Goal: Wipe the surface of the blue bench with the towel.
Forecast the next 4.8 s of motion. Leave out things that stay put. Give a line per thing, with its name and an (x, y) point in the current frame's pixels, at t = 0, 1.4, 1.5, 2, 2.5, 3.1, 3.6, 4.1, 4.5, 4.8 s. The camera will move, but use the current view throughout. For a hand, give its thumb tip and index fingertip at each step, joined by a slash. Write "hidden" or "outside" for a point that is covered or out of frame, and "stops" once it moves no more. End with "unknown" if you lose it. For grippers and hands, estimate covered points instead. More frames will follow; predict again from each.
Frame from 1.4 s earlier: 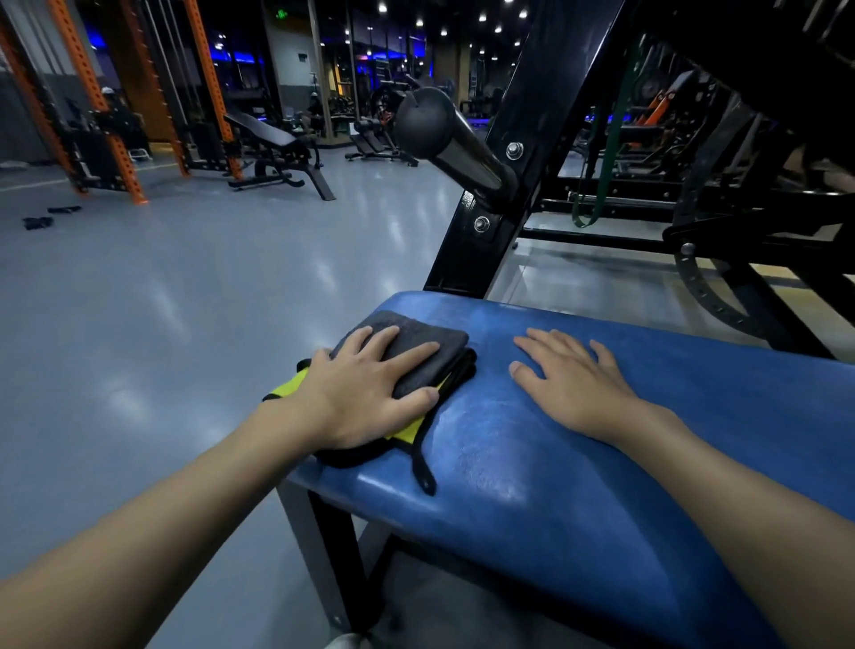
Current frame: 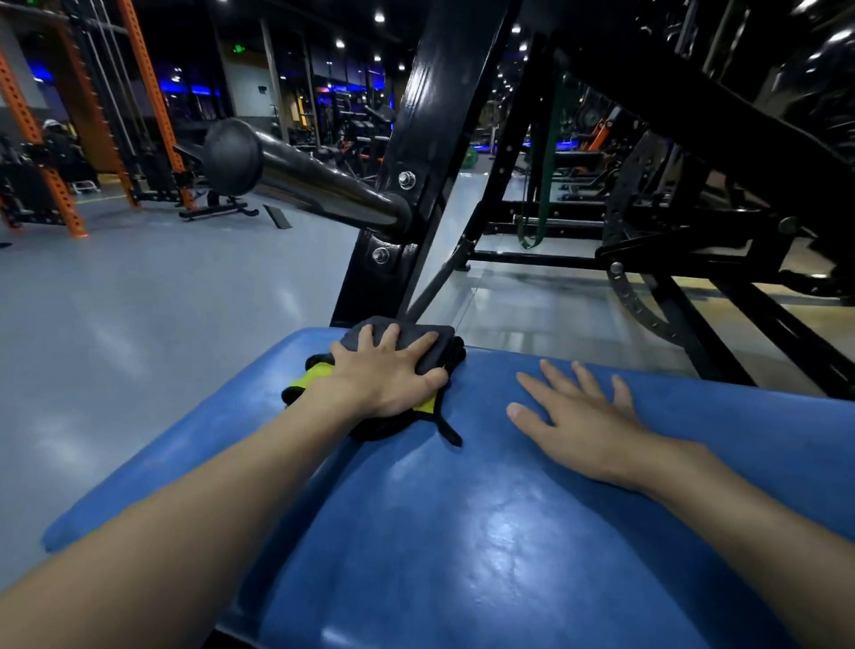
gray and yellow towel: (383, 373) (653, 414) (688, 421) outside outside outside outside outside outside outside
left hand: (443, 368)/(433, 328) (746, 416)/(700, 361) (787, 423)/(735, 366) outside outside outside outside outside outside outside
right hand: (510, 402)/(515, 369) outside/(836, 398) outside outside outside outside outside outside outside outside

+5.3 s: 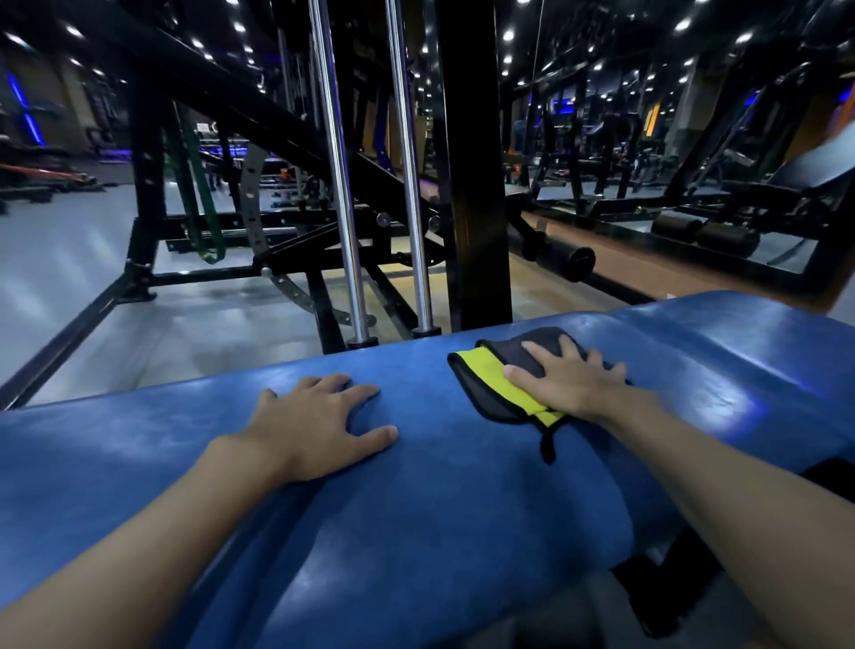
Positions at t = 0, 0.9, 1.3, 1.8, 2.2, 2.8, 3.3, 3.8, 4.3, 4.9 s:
gray and yellow towel: (525, 376) (333, 411) (166, 449) outside outside outside outside outside outside outside
left hand: (397, 427)/(377, 384) (118, 498)/(131, 438) outside outside unknown
right hand: (506, 369)/(525, 342) (292, 407)/(337, 367) (106, 450)/(175, 395) outside outside outside outside outside outside outside

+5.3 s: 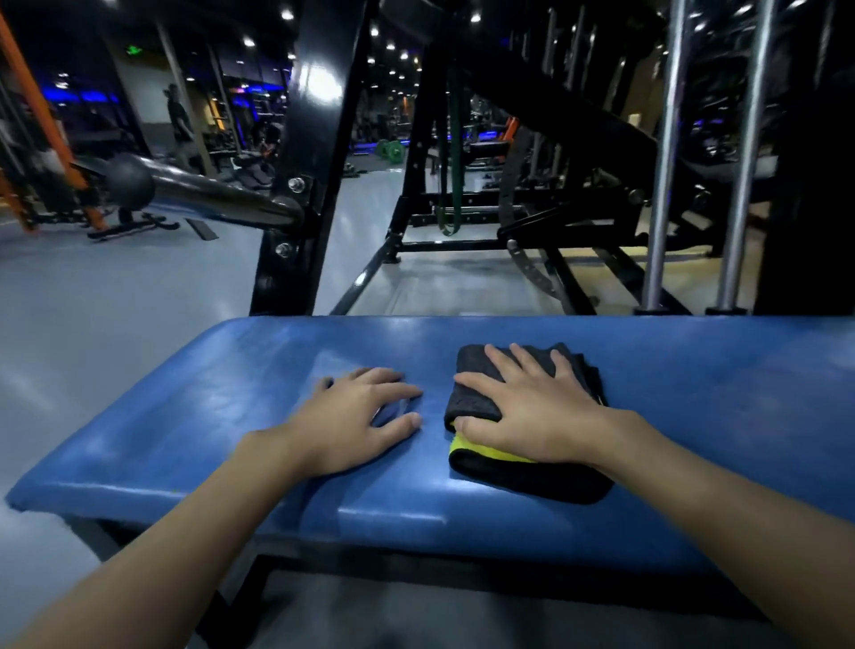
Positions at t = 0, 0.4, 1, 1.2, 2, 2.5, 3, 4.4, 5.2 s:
gray and yellow towel: (529, 420) (700, 437) outside outside outside outside outside (314, 454) (126, 449)
left hand: (420, 413)/(422, 389) (574, 409)/(559, 380) (808, 441)/(763, 411) outside outside outside outside/(811, 448) (127, 490)/(175, 441) outside/(24, 442)
right hand: (455, 420)/(453, 372) (612, 426)/(601, 372) outside/(819, 385) outside outside outside outside (222, 484)/(252, 412) (35, 498)/(62, 429)

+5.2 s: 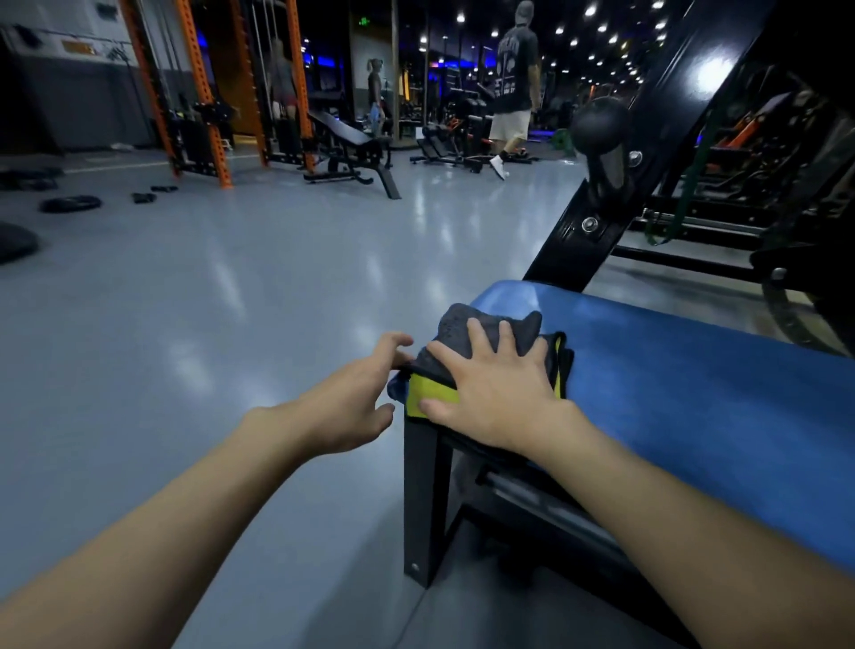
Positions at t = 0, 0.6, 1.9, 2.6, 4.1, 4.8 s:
gray and yellow towel: (486, 379) (515, 403) (658, 474) (800, 535) outside outside
left hand: (384, 404)/(410, 344) (393, 395)/(423, 349) (532, 455)/(548, 392) (636, 509)/(661, 432) outside outside
right hand: (421, 395)/(431, 342) (457, 471)/(459, 391) (577, 504)/(602, 420) (710, 579)/(721, 468) outside outside

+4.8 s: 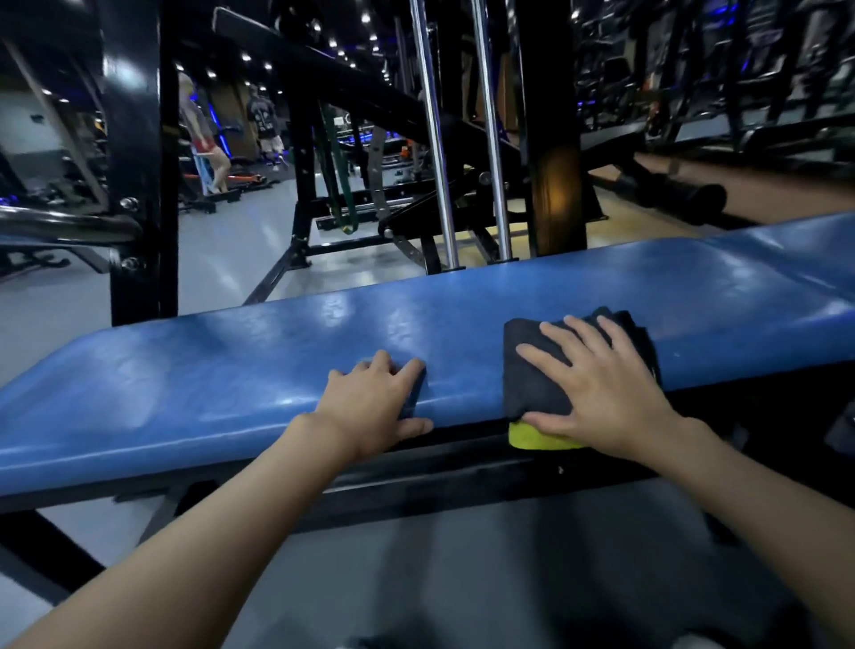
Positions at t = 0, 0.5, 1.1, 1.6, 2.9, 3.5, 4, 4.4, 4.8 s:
gray and yellow towel: (577, 380) (615, 373) (745, 355) (816, 339) (730, 277) (630, 258) (620, 262) (622, 263) (584, 267)
left hand: (432, 418)/(420, 361) (500, 409)/(506, 347) (626, 381)/(623, 319) (699, 369)/(671, 322) (647, 258)/(631, 250) (605, 261)/(568, 257) (572, 271)/(533, 261) (537, 279)/(517, 264) (477, 288)/(465, 271)
right hand: (522, 417)/(526, 357) (560, 383)/(574, 343) (701, 337)/(707, 312) (783, 275)/(803, 271) (683, 252)/(704, 236) (588, 246)/(587, 242) (574, 248)/(578, 244) (575, 248)/(583, 236) (535, 239)/(542, 243)

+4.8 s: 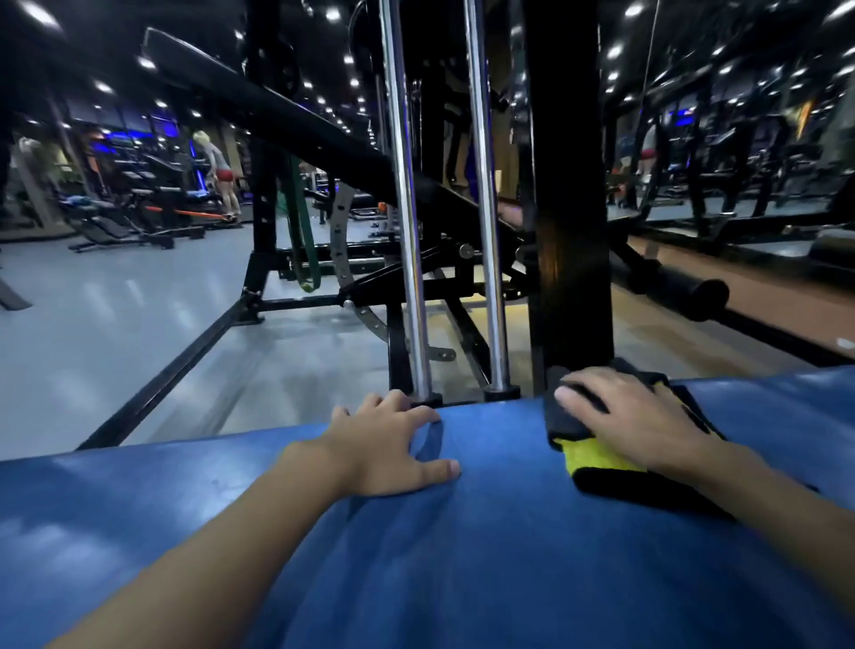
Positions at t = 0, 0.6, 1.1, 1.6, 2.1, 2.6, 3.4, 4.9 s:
gray and yellow towel: (633, 439) (540, 439) (520, 448) (405, 462) (319, 470) (188, 483) (88, 495) outside
left hand: (460, 466)/(441, 417) (426, 481)/(413, 421) (329, 490)/(331, 440) (183, 508)/(211, 447) outside/(56, 471) outside outside outside
right hand: (557, 388)/(558, 379) (476, 405)/(489, 385) (438, 406)/(462, 393) (316, 423)/(356, 411) (238, 426)/(284, 413) (91, 436)/(157, 422) outside/(54, 451) outside

